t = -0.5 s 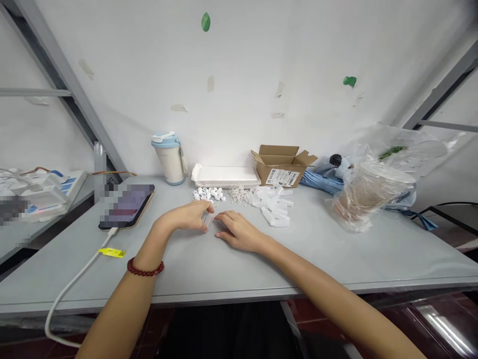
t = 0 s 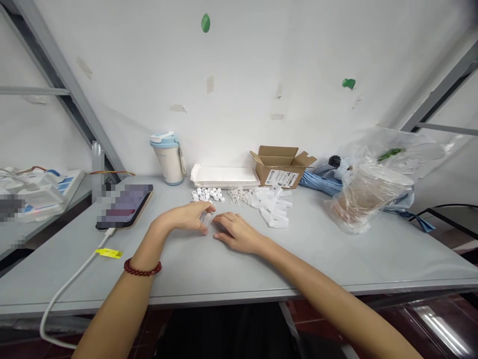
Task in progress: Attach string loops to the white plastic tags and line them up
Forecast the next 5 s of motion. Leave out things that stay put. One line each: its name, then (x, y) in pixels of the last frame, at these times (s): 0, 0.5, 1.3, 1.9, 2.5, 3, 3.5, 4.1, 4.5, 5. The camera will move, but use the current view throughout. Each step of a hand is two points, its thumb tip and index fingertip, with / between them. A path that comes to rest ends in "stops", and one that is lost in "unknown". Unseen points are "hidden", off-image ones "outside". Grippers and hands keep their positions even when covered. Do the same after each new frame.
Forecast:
left hand: (208, 230)/(215, 212) (216, 210)/(214, 207) (207, 235)/(210, 216) (204, 239)/(211, 214) (202, 236)/(211, 215) (215, 209)/(211, 197) (231, 199)/(239, 202) (223, 196)/(235, 184) (222, 201)/(235, 183) (222, 197)/(234, 178)
right hand: (214, 236)/(211, 225) (225, 220)/(220, 217) (215, 238)/(210, 227) (213, 239)/(208, 230) (213, 238)/(209, 229) (236, 210)/(231, 208) (258, 204)/(252, 201) (258, 206)/(250, 202) (251, 197)/(248, 191) (249, 203)/(247, 197)

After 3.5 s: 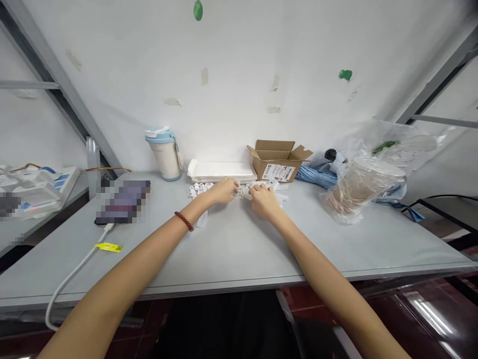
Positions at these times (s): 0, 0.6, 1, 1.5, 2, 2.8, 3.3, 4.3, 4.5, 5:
translucent white plastic tag: hidden hidden (250, 190) (246, 192) (246, 192) (239, 192) (237, 195) (230, 197) stops
left hand: (228, 194)/(236, 197) (220, 191)/(232, 179) (219, 196)/(232, 178) (219, 192)/(231, 173) (218, 191)/(228, 176) (234, 192)/(241, 174) (236, 191)/(240, 175) (232, 183)/(230, 178) (230, 183)/(230, 181) (233, 187)/(233, 186)
right hand: (254, 199)/(249, 195) (255, 200)/(247, 197) (248, 191)/(245, 186) (246, 197)/(244, 191) (246, 196)/(242, 192) (235, 199)/(237, 186) (233, 200)/(234, 190) (229, 203)/(231, 190) (229, 204)/(231, 189) (227, 206)/(229, 193)

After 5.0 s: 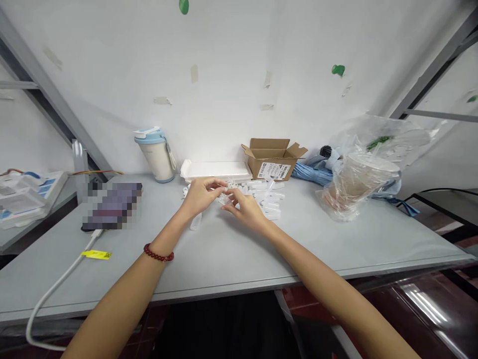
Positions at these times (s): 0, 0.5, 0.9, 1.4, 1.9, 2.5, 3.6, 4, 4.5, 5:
translucent white plastic tag: (196, 222) (196, 222) (196, 222) (196, 222) (196, 222) (188, 223) (186, 214) stops
translucent white plastic tag: (223, 199) (227, 199) (229, 198) (232, 205) (211, 215) (203, 220) stops
left hand: (227, 187)/(228, 186) (232, 197)/(230, 185) (227, 196)/(228, 193) (232, 207)/(236, 198) (213, 222)/(218, 205) (197, 233)/(200, 208) (195, 222)/(198, 206) (186, 227)/(200, 211) (189, 227)/(195, 208) (190, 222)/(196, 210)
right hand: (222, 207)/(223, 194) (224, 203)/(230, 197) (230, 198)/(240, 195) (230, 199)/(237, 198) (215, 215)/(214, 209) (208, 230)/(208, 217) stops

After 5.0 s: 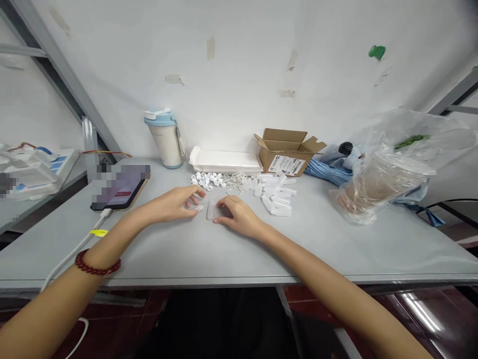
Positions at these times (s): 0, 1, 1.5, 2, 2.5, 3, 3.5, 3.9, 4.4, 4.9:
left hand: (198, 211)/(204, 199) (201, 218)/(196, 196) stops

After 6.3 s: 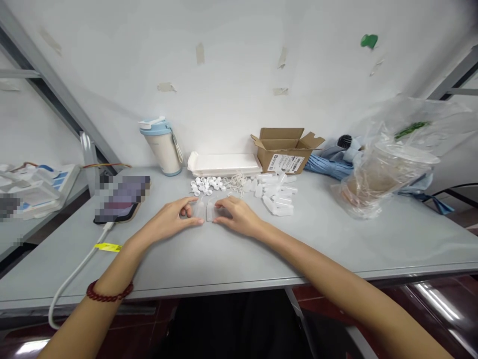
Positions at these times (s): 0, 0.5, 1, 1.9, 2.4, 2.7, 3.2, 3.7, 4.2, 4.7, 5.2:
translucent white plastic tag: hidden hidden hidden hidden (240, 179) (234, 181) (231, 188) (234, 189) (233, 192) (234, 194) (233, 202)
left hand: (202, 218)/(199, 200) (225, 194)/(230, 194) (218, 187)/(226, 181) (232, 186)/(234, 189) (230, 175)/(228, 182) (228, 175)/(226, 180) (228, 182)/(227, 184) (233, 186)/(235, 184) (233, 192)/(233, 188) (239, 200)/(240, 181) (236, 205)/(237, 194)
right hand: (214, 220)/(214, 208) (255, 183)/(251, 180) (255, 190)/(245, 186) (255, 187)/(251, 178) (245, 183)/(244, 176) (240, 187)/(239, 180) (234, 195)/(233, 186) (231, 197)/(231, 183) (228, 199)/(229, 189) (232, 196)/(236, 195) (231, 197)/(235, 198)

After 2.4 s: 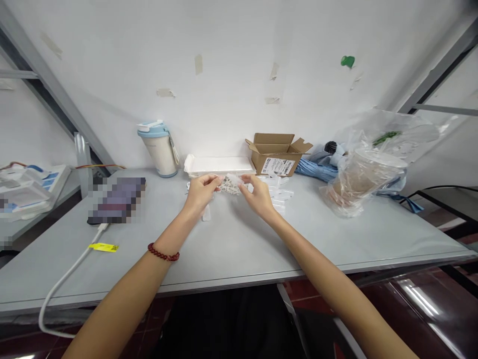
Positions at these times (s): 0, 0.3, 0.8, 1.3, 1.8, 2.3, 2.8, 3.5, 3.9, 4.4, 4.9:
translucent white plastic tag: (235, 181) (230, 182) (227, 189) (229, 190) (229, 193) (230, 195) (229, 202) (224, 197) (222, 198) (218, 203) (216, 208)
left hand: (226, 176)/(224, 183) (224, 176)/(223, 181) (224, 183)/(224, 185) (229, 187)/(231, 185) (230, 193)/(229, 189) (235, 200)/(236, 182) (231, 205)/(232, 195) (230, 203)/(229, 189) (231, 204)/(228, 193) (225, 209)/(220, 201) (219, 214)/(216, 205)
right hand: (240, 185)/(239, 178) (236, 188)/(235, 181) (230, 196)/(229, 187) (227, 197)/(227, 184) (224, 200)/(225, 190) (227, 197)/(231, 196) (227, 198)/(231, 199) (226, 198)/(226, 192) (226, 198)/(227, 195) (222, 207)/(220, 203) (223, 215)/(217, 209)

